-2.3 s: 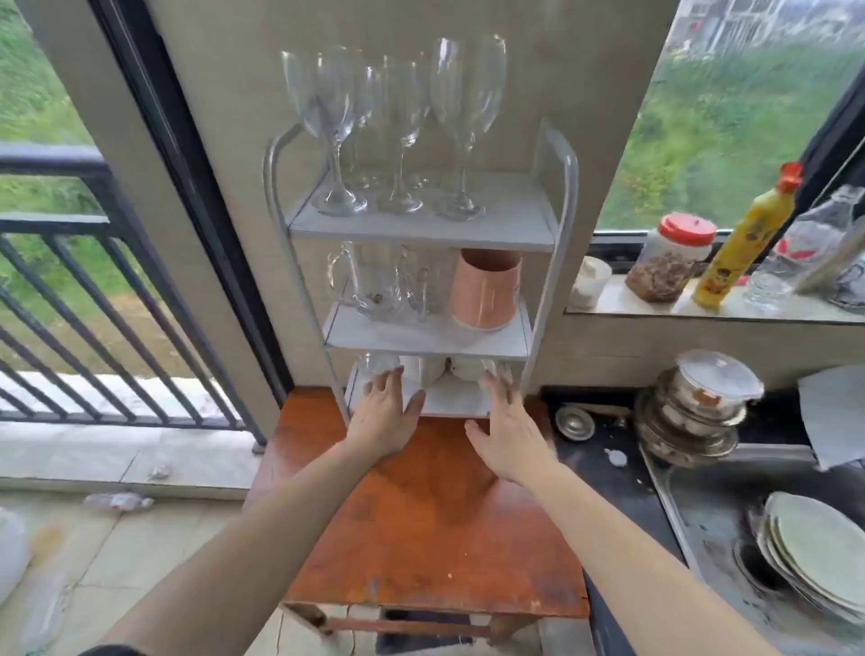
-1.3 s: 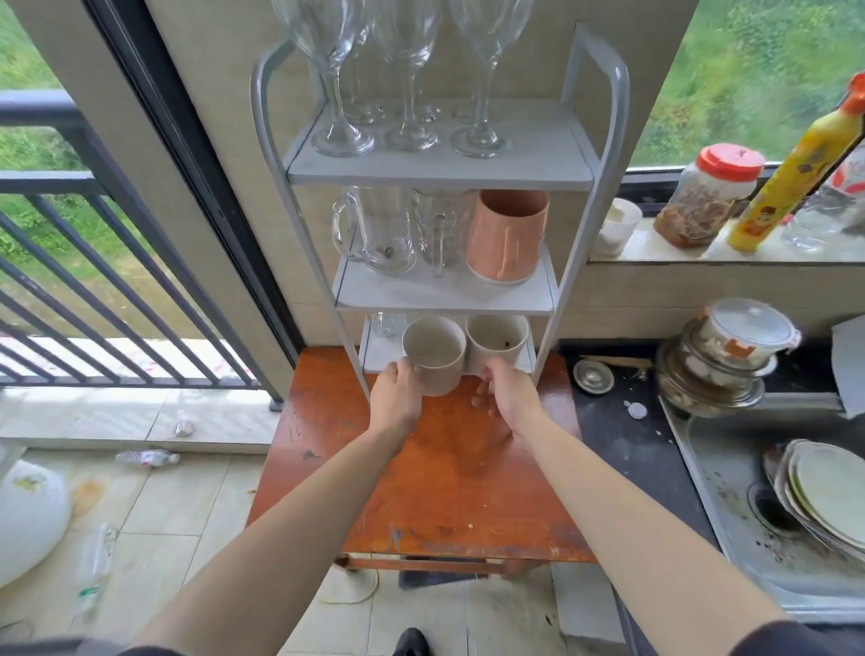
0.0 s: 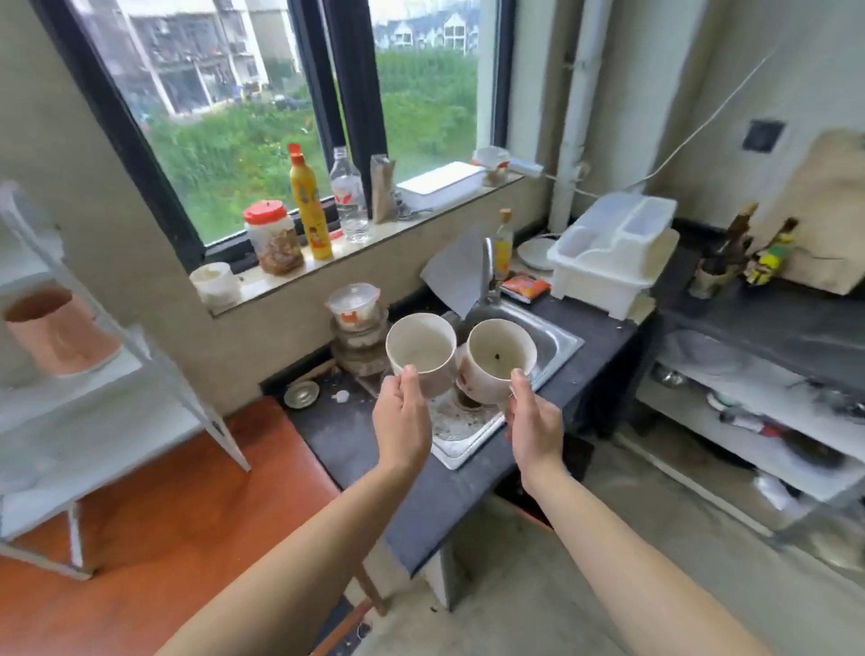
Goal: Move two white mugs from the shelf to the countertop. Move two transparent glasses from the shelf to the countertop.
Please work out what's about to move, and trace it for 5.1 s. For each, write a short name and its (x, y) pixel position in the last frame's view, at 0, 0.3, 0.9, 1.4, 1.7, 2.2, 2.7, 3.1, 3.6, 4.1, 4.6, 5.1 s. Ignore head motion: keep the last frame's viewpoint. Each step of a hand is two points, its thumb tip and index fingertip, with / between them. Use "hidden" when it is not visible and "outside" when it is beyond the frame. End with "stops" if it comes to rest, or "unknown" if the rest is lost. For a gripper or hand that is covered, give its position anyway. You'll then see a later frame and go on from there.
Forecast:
white mug: (422, 353) (675, 342) outside outside outside outside outside outside outside outside hidden hidden
white mug with print: (497, 360) (743, 371) outside outside outside outside outside outside outside outside hidden hidden
left hand: (406, 366)/(422, 392) (643, 368)/(643, 385) outside outside outside outside outside outside outside outside outside (794, 390)/(737, 369)
right hand: (516, 370)/(512, 416) (764, 387)/(757, 443) outside outside outside outside outside outside outside outside outside (720, 353)/(684, 289)

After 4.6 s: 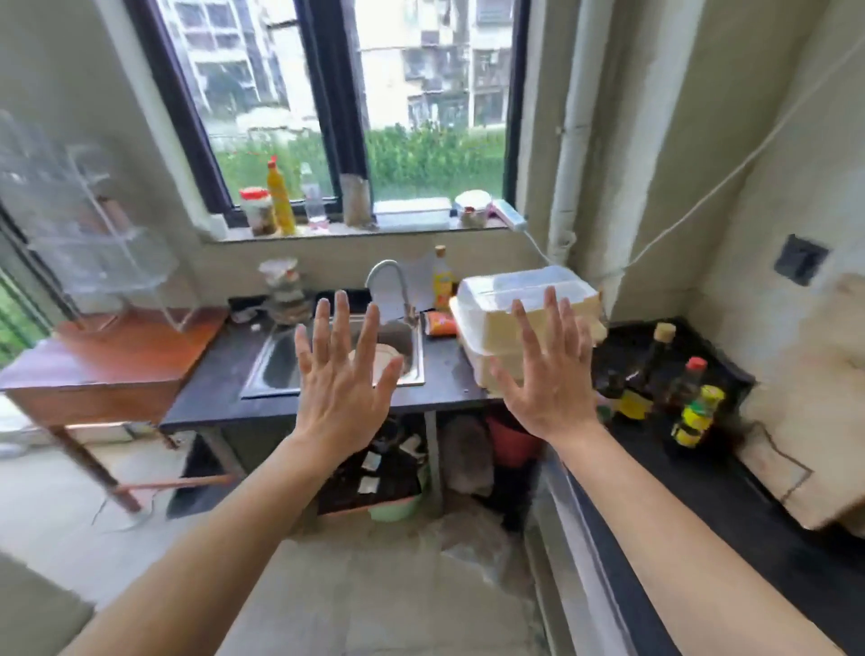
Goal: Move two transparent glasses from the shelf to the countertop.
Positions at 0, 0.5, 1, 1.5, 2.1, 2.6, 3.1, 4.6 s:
ribbed glass mug: hidden (78, 274) (78, 274) (78, 274) (78, 274) (69, 279) (29, 284) (269, 426)
grid-patterned glass mug: hidden hidden (63, 219) (63, 219) (63, 219) (50, 212) (20, 229) (158, 460)
left hand: (394, 362)/(371, 309) (81, 332)/(48, 296) (42, 289)/(7, 268) (23, 277)/outside (60, 269)/(50, 268) (49, 272)/(55, 284) (13, 282)/(21, 293) (228, 398)/(224, 425)
right hand: (494, 357)/(519, 303) (170, 331)/(183, 283) (113, 288)/(122, 257) (84, 267)/(92, 249) (55, 242)/(61, 230) (40, 220)/(42, 226) (32, 234)/(29, 256) (198, 512)/(204, 512)

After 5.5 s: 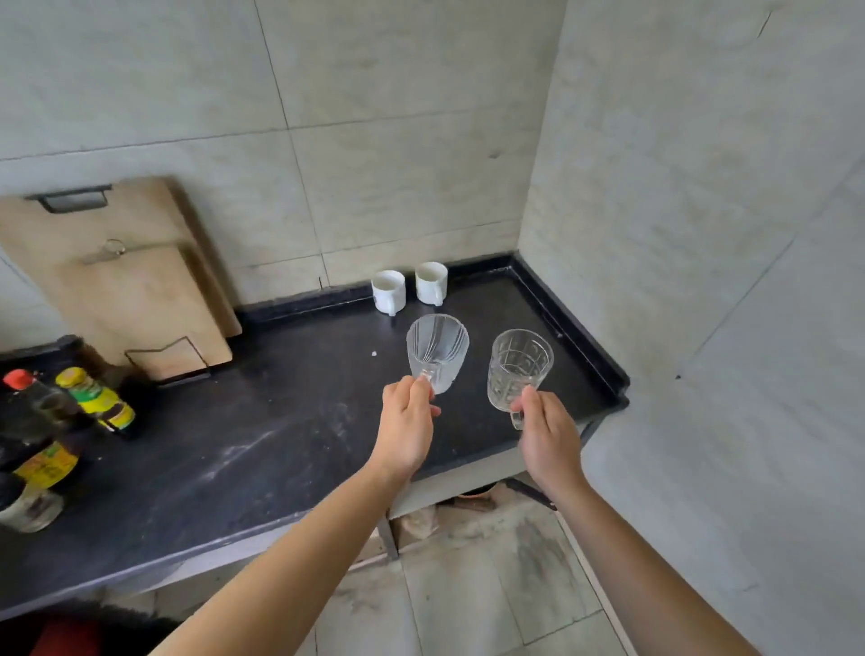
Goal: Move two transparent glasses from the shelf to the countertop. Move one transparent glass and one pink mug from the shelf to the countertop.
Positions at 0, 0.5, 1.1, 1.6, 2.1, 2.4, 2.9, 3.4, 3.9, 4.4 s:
ribbed glass mug: (437, 352) (485, 268) (470, 270) (459, 272) stops
grid-patterned glass mug: (518, 369) (531, 267) (508, 268) (487, 269) stops
left hand: (417, 380)/(431, 405) (479, 278)/(491, 289) (472, 277)/(480, 285) (461, 279)/(468, 286) (458, 261)/(452, 266) (405, 201)/(380, 190) (174, 327)/(29, 292) unknown
right hand: (529, 388)/(509, 411) (542, 271)/(531, 286) (515, 272)/(506, 283) (493, 271)/(485, 281) (491, 257)/(503, 258) (451, 174)/(456, 156) (229, 259)/(198, 186) unknown

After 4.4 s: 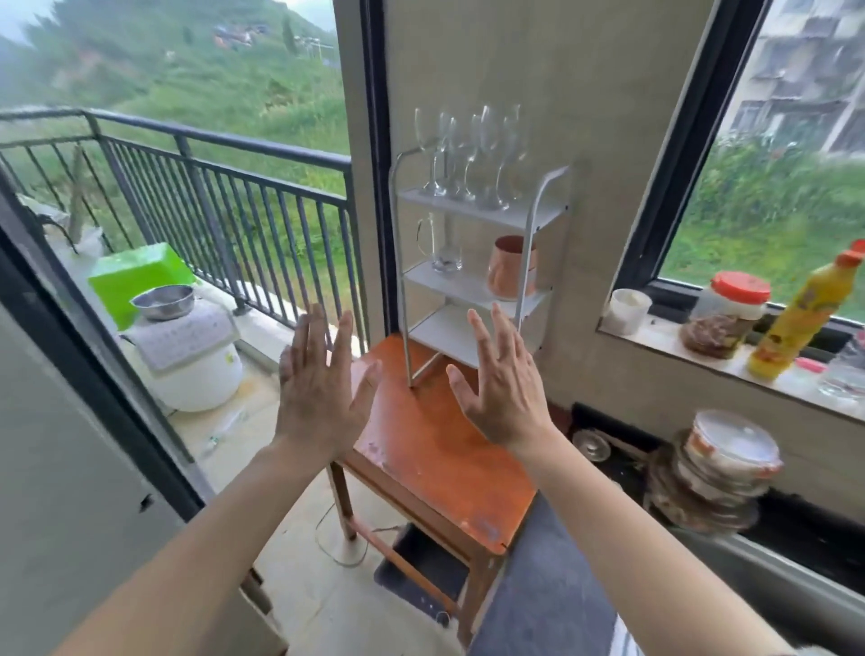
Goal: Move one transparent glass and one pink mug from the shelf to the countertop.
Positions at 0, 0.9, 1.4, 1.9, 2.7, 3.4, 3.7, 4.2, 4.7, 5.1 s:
tall clear glass mug: (445, 242) (445, 242) (447, 252) (421, 257) (474, 387) hidden hidden hidden hidden hidden
pink mug: (512, 266) (505, 264) (505, 265) (477, 271) (522, 449) hidden hidden hidden hidden hidden
left hand: (374, 362)/(342, 312) (437, 257)/(415, 228) (439, 234)/(434, 237) (412, 251)/(409, 267) (449, 387)/(429, 418) unknown
right hand: (452, 367)/(475, 314) (475, 268)/(486, 269) (494, 258)/(489, 268) (481, 269)/(464, 285) (526, 478)/(489, 480) unknown

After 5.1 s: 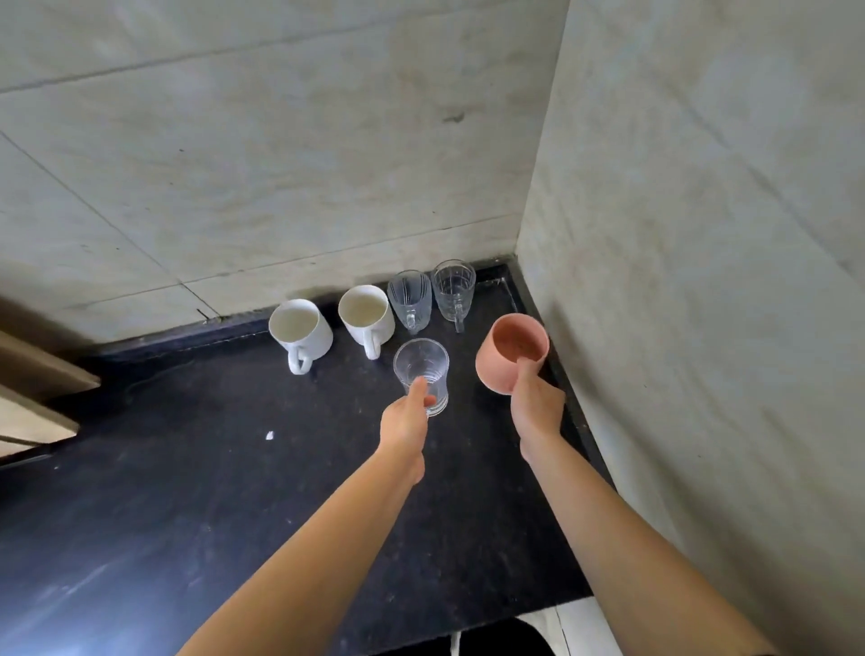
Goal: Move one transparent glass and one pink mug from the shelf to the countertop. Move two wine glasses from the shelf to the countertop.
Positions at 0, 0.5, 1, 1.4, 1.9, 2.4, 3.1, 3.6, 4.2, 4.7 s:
tall clear glass mug: (423, 375) (439, 339) stops
pink mug: (512, 353) (502, 329) stops
left hand: (421, 382)/(439, 400) (439, 345)/(453, 360) (419, 329)/(402, 336) (121, 269)/(56, 208) unknown
right hand: (525, 354)/(530, 378) (513, 338)/(503, 358) (503, 328)/(516, 352) (301, 207)/(335, 144) unknown

